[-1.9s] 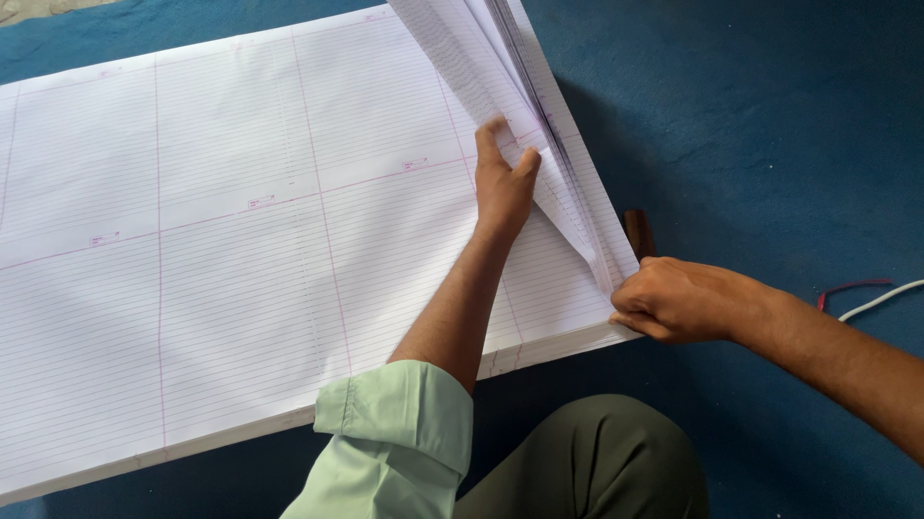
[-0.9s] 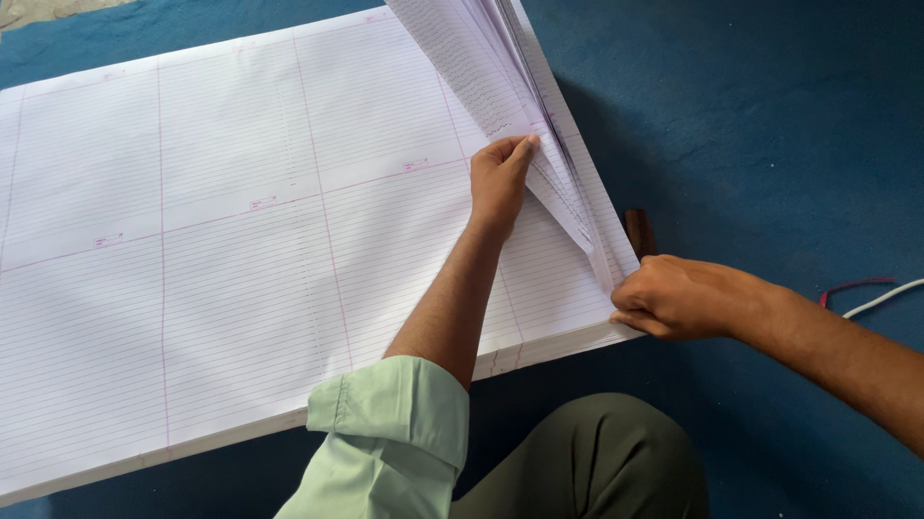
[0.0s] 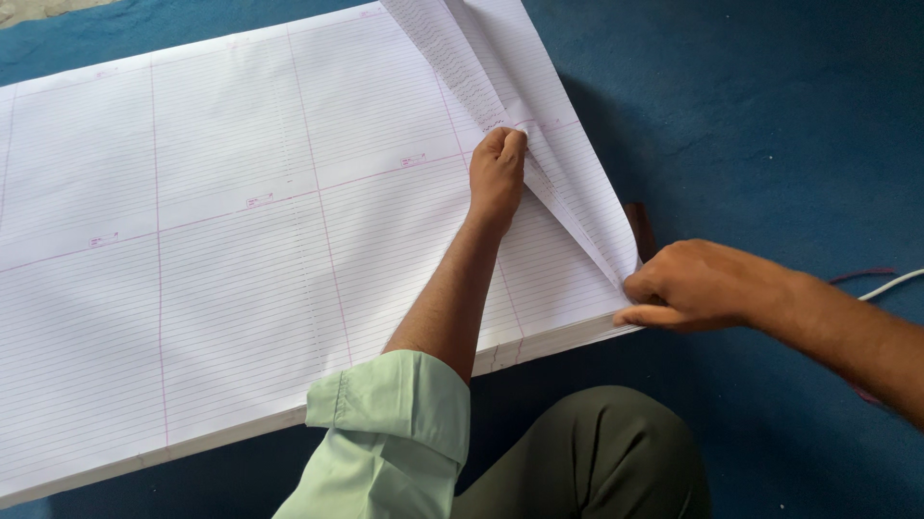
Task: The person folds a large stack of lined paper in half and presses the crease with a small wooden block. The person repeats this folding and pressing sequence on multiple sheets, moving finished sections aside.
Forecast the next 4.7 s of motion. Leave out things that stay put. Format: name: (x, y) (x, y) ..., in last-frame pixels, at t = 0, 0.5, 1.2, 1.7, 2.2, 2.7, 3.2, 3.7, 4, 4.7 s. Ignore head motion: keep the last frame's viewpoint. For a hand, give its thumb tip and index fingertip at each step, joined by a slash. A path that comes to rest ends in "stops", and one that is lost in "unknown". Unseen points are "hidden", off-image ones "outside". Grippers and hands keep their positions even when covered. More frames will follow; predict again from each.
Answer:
bunch of large lined paper sheets: (310, 195) (310, 194) (313, 192) (314, 189) (317, 190) (320, 186) (318, 186) (376, 172) (339, 175) (274, 199)
left hand: (519, 135)/(531, 152) (522, 124)/(534, 146) (546, 133)/(528, 114) (554, 145)/(544, 127) (535, 129)/(535, 123) (522, 81)/(526, 113) (423, 123)/(422, 136) (327, 178)/(323, 183) (275, 208)/(269, 210) (171, 230)/(160, 235)
right hand: (623, 326)/(654, 318) (590, 148)/(589, 171) (587, 145)/(584, 149) (589, 162)/(589, 142) (596, 146)/(606, 150) (530, 101)/(543, 115) (420, 141)/(438, 153) (417, 159)/(424, 129) (408, 172)/(438, 118) (358, 187)/(382, 125)

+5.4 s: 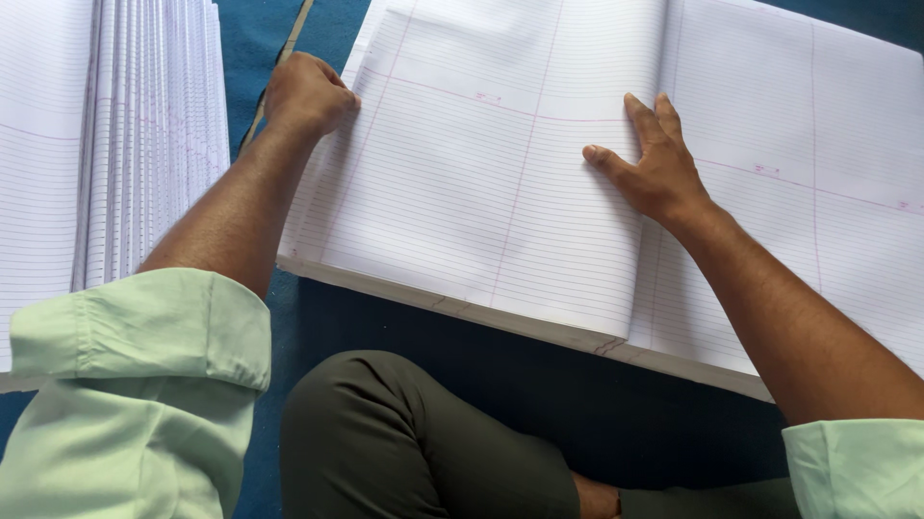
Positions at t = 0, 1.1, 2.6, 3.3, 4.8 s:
bunch of large lined paper sheets: (484, 137) (476, 135) (467, 128) (452, 118) (445, 102)
left hand: (364, 93)/(349, 96) (346, 99)/(340, 94) (559, 155)/(553, 146) (546, 185)/(545, 142) (526, 170)/(527, 110)
right hand: (587, 155)/(635, 101) (620, 124)/(646, 90) (582, 138)/(614, 103) (545, 141)/(595, 109) (880, 269)/(879, 257)

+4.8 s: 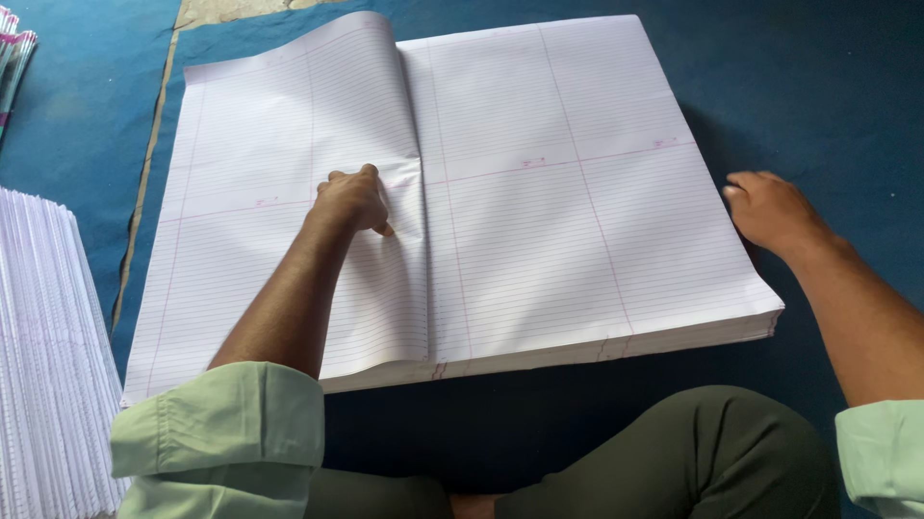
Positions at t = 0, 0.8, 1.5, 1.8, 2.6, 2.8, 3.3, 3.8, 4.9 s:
bunch of large lined paper sheets: (296, 202) (293, 198) (298, 198) (304, 203) (304, 208) (303, 209) (300, 212) (304, 218) (294, 221)
small dark wooden block: hidden (748, 229) (645, 135) (526, 167) (448, 207) (444, 188) (442, 142) (440, 108) (440, 49)
left hand: (392, 228)/(377, 177) (385, 234)/(378, 180) (399, 231)/(384, 177) (404, 232)/(383, 177) (387, 245)/(382, 176) (390, 243)/(383, 172) (388, 251)/(382, 173) (389, 256)/(380, 183) (383, 268)/(377, 198)
right hand: (729, 188)/(731, 176) (733, 239)/(750, 226) (636, 142)/(631, 112) (525, 172)/(511, 145) (443, 215)/(432, 193) (439, 197)/(430, 174) (434, 151)/(428, 128) (431, 114)/(428, 94) (430, 53)/(434, 35)

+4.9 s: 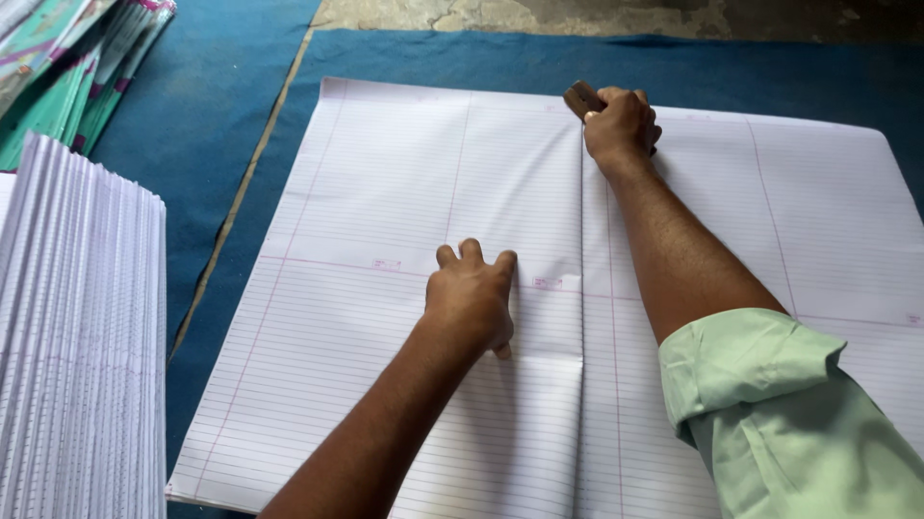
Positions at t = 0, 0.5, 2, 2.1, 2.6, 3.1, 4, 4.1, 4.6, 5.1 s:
bunch of large lined paper sheets: (411, 274) (415, 273) (424, 252) stops
small dark wooden block: (603, 112) (598, 121) (588, 266) (587, 276) (588, 332) (596, 405) (604, 484) (603, 480) (689, 377) (747, 345)
left hand: (499, 355)/(505, 268) (499, 352)/(506, 260) (506, 321)/(485, 274) (508, 320)/(482, 277) (511, 313)/(482, 271) (509, 309)/(479, 264) stops
right hand: (591, 115)/(599, 95) (586, 126)/(593, 103) (569, 255)/(564, 227) (568, 263)/(563, 235) (570, 316)/(561, 285) (579, 377)/(556, 352) (597, 455)/(566, 430) (601, 457)/(569, 430) (663, 347)/(646, 315) (729, 316)/(727, 297)

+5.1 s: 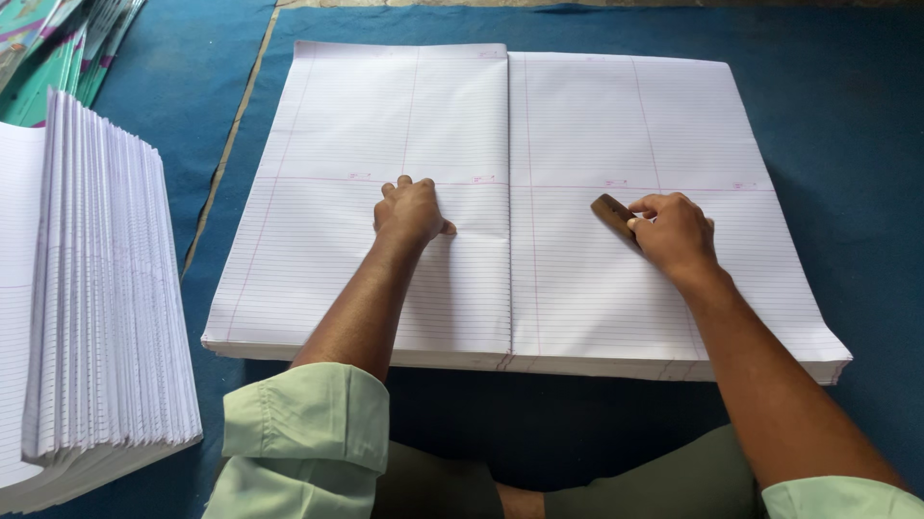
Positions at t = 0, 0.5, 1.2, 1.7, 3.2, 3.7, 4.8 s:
bunch of large lined paper sheets: (378, 185) (383, 184) (386, 186) (422, 188) (443, 197) (442, 196) (429, 196)
small dark wooden block: (631, 228) (648, 238) stops
left hand: (458, 232)/(429, 198) (463, 233)/(433, 200) (464, 233)/(438, 206) (376, 220)/(355, 208) (354, 209)/(349, 201) (358, 210)/(354, 200) (386, 212)/(361, 200)
right hand: (631, 223)/(631, 210) (552, 211)/(556, 195) (503, 181)/(508, 199) (524, 179)/(529, 193) (525, 185)/(515, 171) (492, 200)/(523, 161) (435, 195)/(458, 162)

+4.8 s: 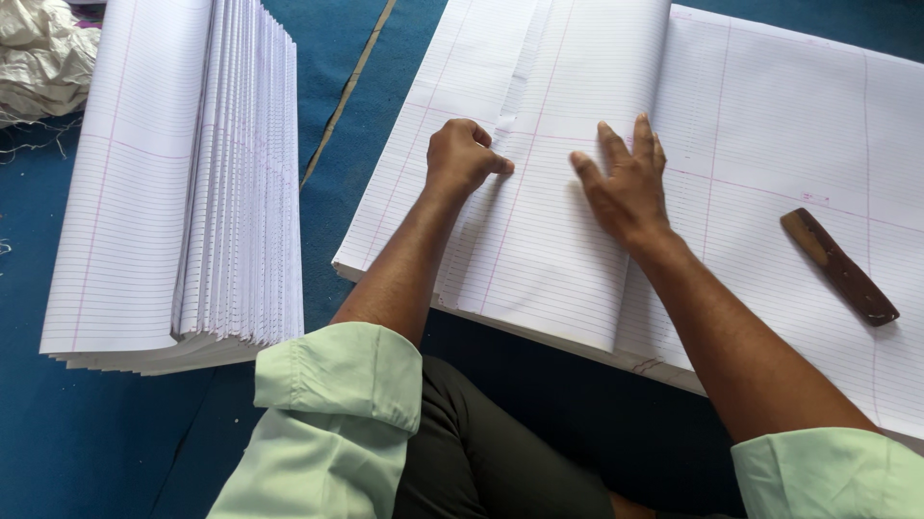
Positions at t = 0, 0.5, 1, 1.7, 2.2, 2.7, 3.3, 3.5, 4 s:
small dark wooden block: (839, 267) (839, 267) (839, 267) (839, 267) (839, 267) (839, 267) (839, 267) (836, 266) (727, 205)
left hand: (516, 165)/(489, 146) (504, 162)/(492, 153) (495, 159)/(490, 150) (494, 148)/(483, 145) (504, 144)/(509, 155) (530, 163)/(521, 154) (540, 184)/(527, 161) (539, 188)/(522, 153) (542, 193)/(521, 150)
right hand: (577, 159)/(605, 129) (598, 159)/(624, 120) (586, 163)/(613, 121) (580, 169)/(605, 129) (577, 163)/(605, 127) (673, 154)/(683, 158) (782, 248)/(817, 226) (788, 265)/(809, 241) (692, 208)/(696, 196)

